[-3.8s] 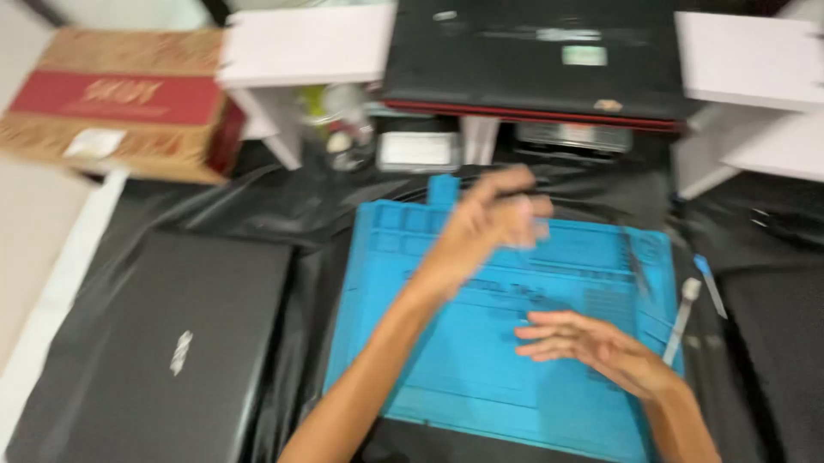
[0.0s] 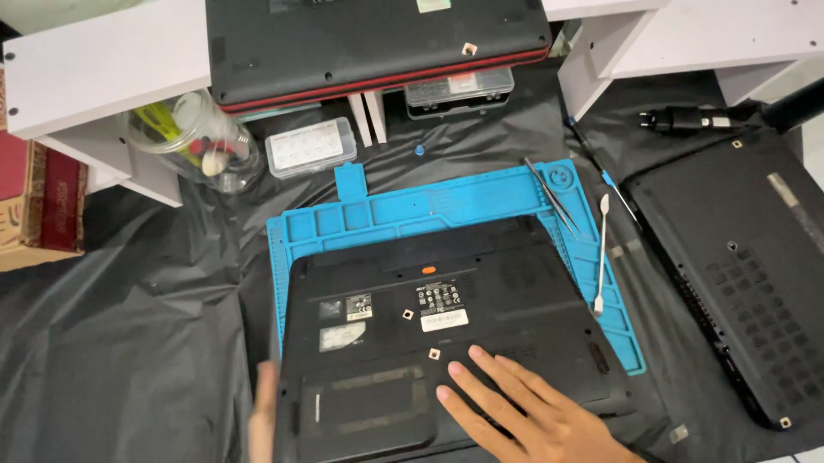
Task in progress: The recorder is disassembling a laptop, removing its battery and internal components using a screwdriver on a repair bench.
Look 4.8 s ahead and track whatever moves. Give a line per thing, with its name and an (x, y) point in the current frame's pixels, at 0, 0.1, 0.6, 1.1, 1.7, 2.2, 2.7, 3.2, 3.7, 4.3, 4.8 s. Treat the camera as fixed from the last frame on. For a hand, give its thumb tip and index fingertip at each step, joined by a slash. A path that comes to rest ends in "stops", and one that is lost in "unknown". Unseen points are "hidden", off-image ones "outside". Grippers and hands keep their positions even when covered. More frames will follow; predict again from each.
black and blue precision screwdriver: (596, 162) (596, 162) (596, 162) (596, 162) (581, 148) (455, 176) (350, 232) (296, 273) (334, 246) (458, 252) (446, 234)
left hand: (247, 414)/(307, 387) (248, 387)/(308, 365) (306, 398)/(270, 350) (384, 327)/(369, 277) (394, 269)/(389, 239) (398, 286)/(392, 240) (389, 294)/(397, 244) (366, 280)/(386, 244) (374, 285)/(386, 243) (407, 285)/(407, 249) (410, 287)/(422, 242)
right hand: (476, 444)/(450, 388) (482, 448)/(452, 394) (493, 429)/(450, 395) (521, 327)/(515, 293) (583, 154)/(591, 135) (496, 194)/(481, 196) (396, 236)/(401, 263) (330, 290)/(352, 301) (370, 271)/(378, 287) (463, 266)/(460, 277) (445, 257)/(447, 267)

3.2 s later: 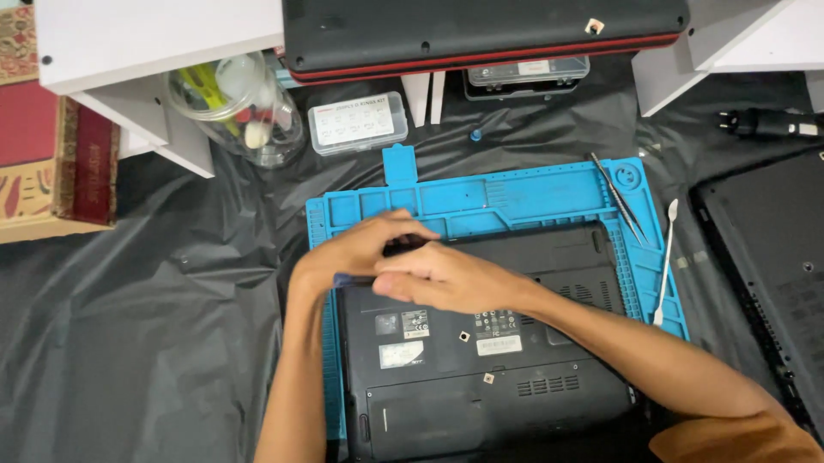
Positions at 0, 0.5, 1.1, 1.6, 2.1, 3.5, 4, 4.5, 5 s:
black and blue precision screwdriver: (367, 277) (407, 249) (554, 275) (537, 253) (532, 257) (667, 196) (652, 190) (634, 178) (703, 138)
black laptop battery with blue label: (479, 250) (480, 252) (482, 255) (486, 251) (481, 233) (558, 138) (573, 147) (551, 147) (568, 151)
left hand: (414, 276)/(437, 239) (423, 283)/(438, 237) (459, 286)/(462, 246) (461, 288)/(480, 241) (462, 243)/(462, 230) (523, 145)/(516, 123) (534, 159)/(537, 126) (512, 163)/(521, 122) (518, 186)/(525, 143)
right hand: (383, 287)/(402, 299) (426, 270)/(430, 286) (532, 275)/(528, 287) (515, 264)/(513, 274) (509, 272)/(509, 283) (656, 223)/(651, 195) (623, 204)/(641, 212) (624, 192)/(642, 189) (686, 158)/(697, 145)

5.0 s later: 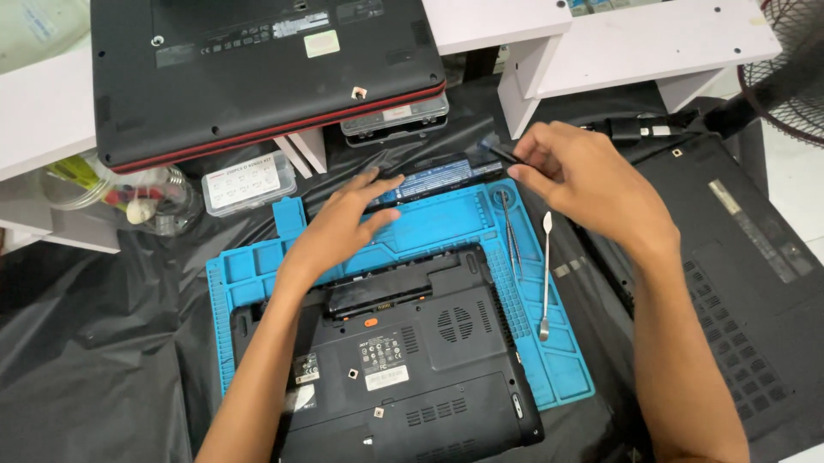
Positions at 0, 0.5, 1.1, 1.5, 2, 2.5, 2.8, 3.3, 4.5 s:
black Acer laptop: (381, 367) (381, 367) (394, 371) (395, 367) (391, 381) (402, 380) (399, 381) (399, 340) (378, 330)
black and blue precision screwdriver: (512, 158) (464, 208) (465, 382) (501, 446) (554, 334) (555, 326) (556, 318) (562, 287) (398, 281)
black laptop battery with blue label: (426, 181) (410, 190) stops
left hand: (397, 217)/(398, 177) (250, 282)/(252, 241) (374, 280)/(370, 264) (382, 266)/(368, 267) (375, 280)/(362, 275) (283, 343)/(255, 313) (273, 432)/(245, 403) (284, 367)/(257, 362) (281, 368)/(231, 330)
right hand: (512, 175)/(524, 162) (455, 225)/(461, 197) (468, 400)/(466, 382) (481, 461)/(484, 445) (522, 344)/(526, 307) (531, 345)/(534, 303) (530, 339)/(532, 298) (527, 308)/(532, 276) (374, 304)/(386, 269)

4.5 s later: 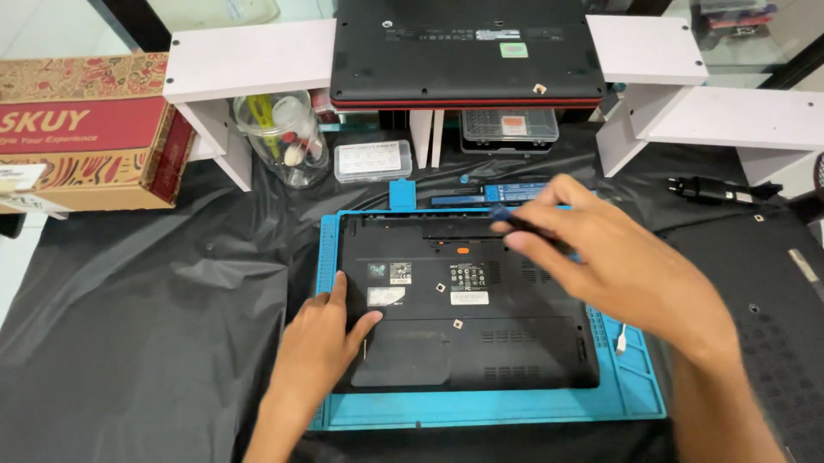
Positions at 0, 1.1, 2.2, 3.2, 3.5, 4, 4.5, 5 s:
black and blue precision screwdriver: (538, 233) (494, 269) (495, 286) (492, 313) (491, 320) (496, 303) (487, 298) (485, 290)
left hand: (373, 311)/(335, 270) (443, 275)/(467, 253) (473, 305)/(480, 306) (475, 325)/(489, 317) (473, 336)/(476, 319) (485, 340)/(495, 312) (476, 329)/(486, 310) (447, 342)/(461, 308)
right hand: (517, 244)/(523, 226) (501, 274)/(493, 262) (485, 305)/(488, 281) (495, 319)/(477, 313) (489, 347)/(478, 322) (492, 335)/(479, 307) (488, 324)/(473, 304) (492, 304)/(470, 287)

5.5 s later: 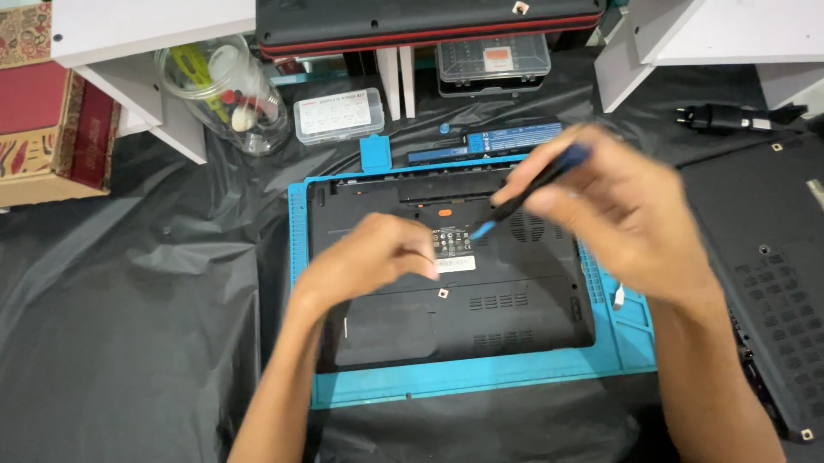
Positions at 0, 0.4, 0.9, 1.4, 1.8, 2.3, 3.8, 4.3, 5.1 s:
black Acer laptop: (447, 265) (447, 265) (444, 264) (461, 277) (462, 290) (466, 296) (456, 286) stops
black and blue precision screwdriver: (518, 201) (583, 147) (562, 164) (566, 166) (563, 176) (571, 174) (360, 321) (312, 337) (307, 329)
left hand: (431, 273)/(423, 263) (312, 178)/(294, 186) (323, 202)/(305, 217) (329, 215)/(310, 236) (326, 238)/(300, 252) (328, 204)/(307, 212) (300, 342)/(311, 327) (315, 350)/(328, 321) (327, 332)/(326, 321)
right hand: (529, 211)/(519, 182) (551, 151)/(559, 141) (532, 177)/(553, 162) (532, 171)/(551, 170) (530, 185)/(550, 179) (531, 187)/(559, 160) (373, 320)/(388, 298) (299, 357)/(288, 330) (297, 347)/(286, 334)

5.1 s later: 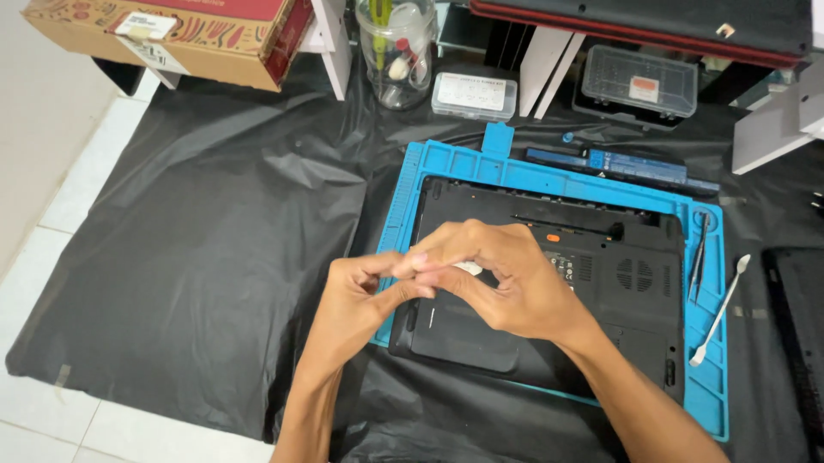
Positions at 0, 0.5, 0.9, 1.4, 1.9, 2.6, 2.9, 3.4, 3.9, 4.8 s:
black and blue precision screwdriver: (424, 270) (421, 277) (429, 274) (428, 267) (466, 234) outside (776, 311) (750, 306) (713, 313) (751, 353)
left hand: (427, 284)/(429, 273) (431, 302)/(433, 272) (437, 302)/(427, 278) (430, 305)/(410, 276) (433, 293)/(430, 283) (509, 174)/(490, 170) (612, 212)/(588, 208) (683, 321)/(687, 315) (671, 346)/(672, 333) (686, 358)/(705, 359)
right hand: (426, 277)/(426, 260) (424, 301)/(427, 280) (429, 308)/(439, 277) (436, 288)/(436, 259) (486, 236)/(508, 195) outside (798, 319)/(787, 286) (768, 312)/(743, 294) (746, 332)/(748, 310) (805, 371)/(796, 348)

